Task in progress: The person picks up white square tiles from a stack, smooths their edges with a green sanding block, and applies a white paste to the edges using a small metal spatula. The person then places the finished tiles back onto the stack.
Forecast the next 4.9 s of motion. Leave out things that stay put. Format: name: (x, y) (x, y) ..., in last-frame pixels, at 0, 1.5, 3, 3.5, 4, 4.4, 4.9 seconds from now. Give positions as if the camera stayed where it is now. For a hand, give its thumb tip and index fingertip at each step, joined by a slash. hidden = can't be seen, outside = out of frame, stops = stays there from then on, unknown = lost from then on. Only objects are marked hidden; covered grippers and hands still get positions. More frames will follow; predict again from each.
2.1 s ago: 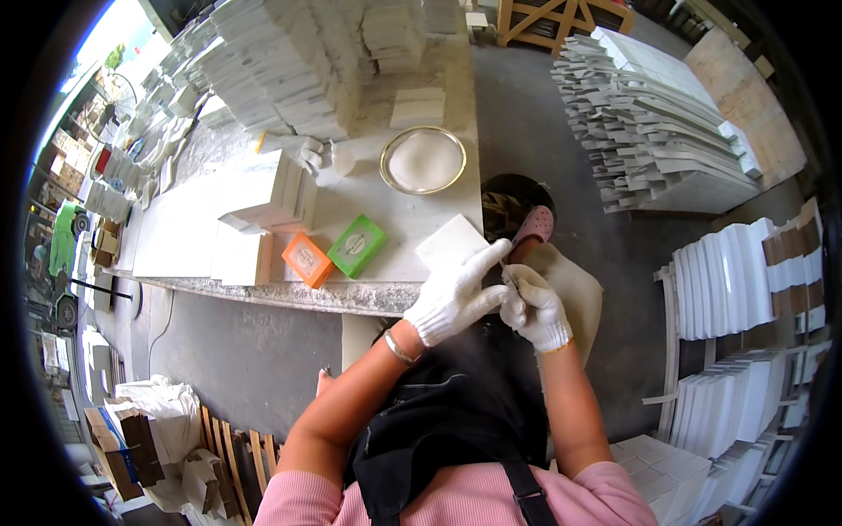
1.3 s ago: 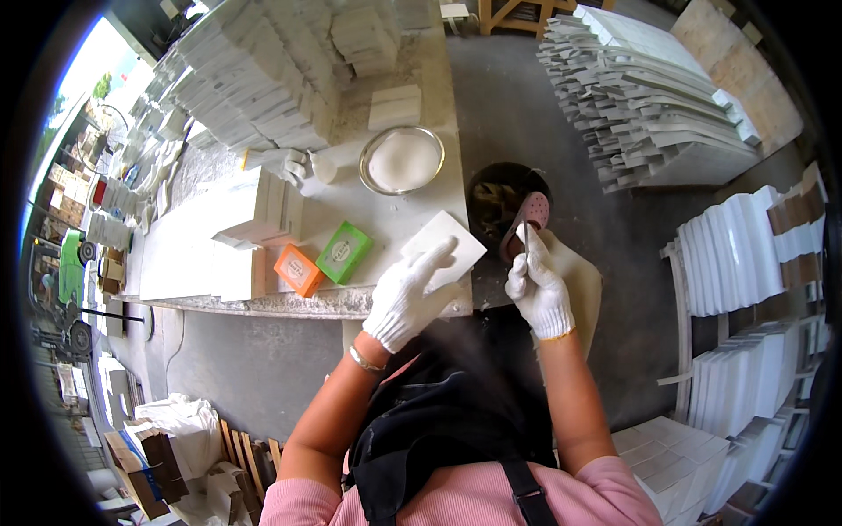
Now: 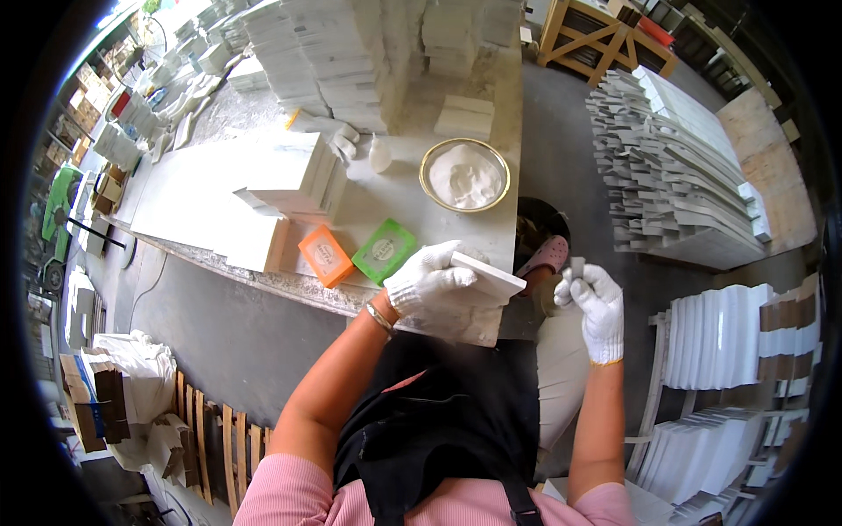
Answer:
white square tile: (484, 275) (487, 273) (487, 291) (480, 301) (491, 291) (493, 271) (496, 272)
small metal spatula: (576, 268) (552, 232) (495, 194) stops
left hand: (474, 278)/(480, 265) (478, 266)/(483, 255) (451, 277)/(471, 273) (454, 287)/(474, 279) (456, 298)/(484, 294) (482, 286)/(474, 257) (484, 285)/(473, 246)
right hand: (574, 280)/(563, 272) (574, 242)/(565, 226) (527, 293)/(512, 295) (516, 315)/(509, 315) (529, 303)/(519, 303) (523, 291)/(516, 295) (538, 271)/(545, 277)

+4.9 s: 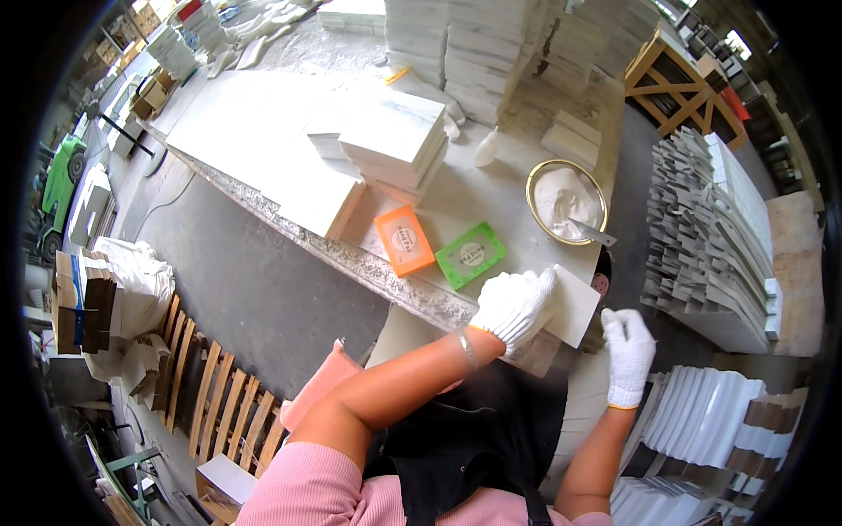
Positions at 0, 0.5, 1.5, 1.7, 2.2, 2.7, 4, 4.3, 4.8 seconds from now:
green sanding block: (470, 255) (470, 255) (584, 318) (599, 296) (584, 333) (580, 352) (580, 330) (603, 290) (602, 285)
left hand: (545, 311)/(546, 270) (549, 340)/(543, 310) (546, 338)/(569, 281) (548, 338)/(571, 280) (548, 338)/(569, 278) (548, 340)/(569, 281) stops
right hand: (601, 315)/(603, 322) (474, 269)/(448, 228) (570, 328)/(606, 297) (586, 304)/(618, 276) (581, 325)/(609, 297) (585, 337)/(600, 316) (570, 330)/(608, 302) (595, 291)/(622, 270) (593, 287)/(625, 263)

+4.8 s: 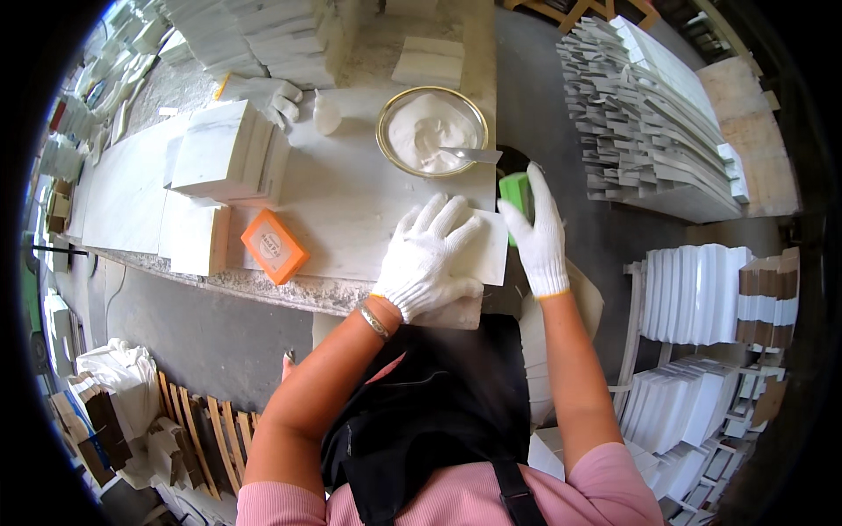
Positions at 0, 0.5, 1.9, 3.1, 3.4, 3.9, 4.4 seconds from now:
white square tile: (472, 246) (472, 245) (473, 243) (467, 242) (468, 243) (467, 241) (453, 294)
green sanding block: (514, 205) (519, 221) (528, 198) (345, 180) stops
left hand: (472, 286)/(474, 219) (474, 284)/(475, 220) (473, 281)/(483, 226) (466, 278)/(466, 213) (468, 279)/(468, 215) (467, 279)/(468, 215) (451, 293)/(432, 238)
right hand: (502, 212)/(531, 173) (512, 220)/(531, 189) (523, 193)/(546, 169) (536, 215)/(523, 203) (503, 225)/(494, 209) (494, 267)/(486, 259) (488, 322)/(488, 309)

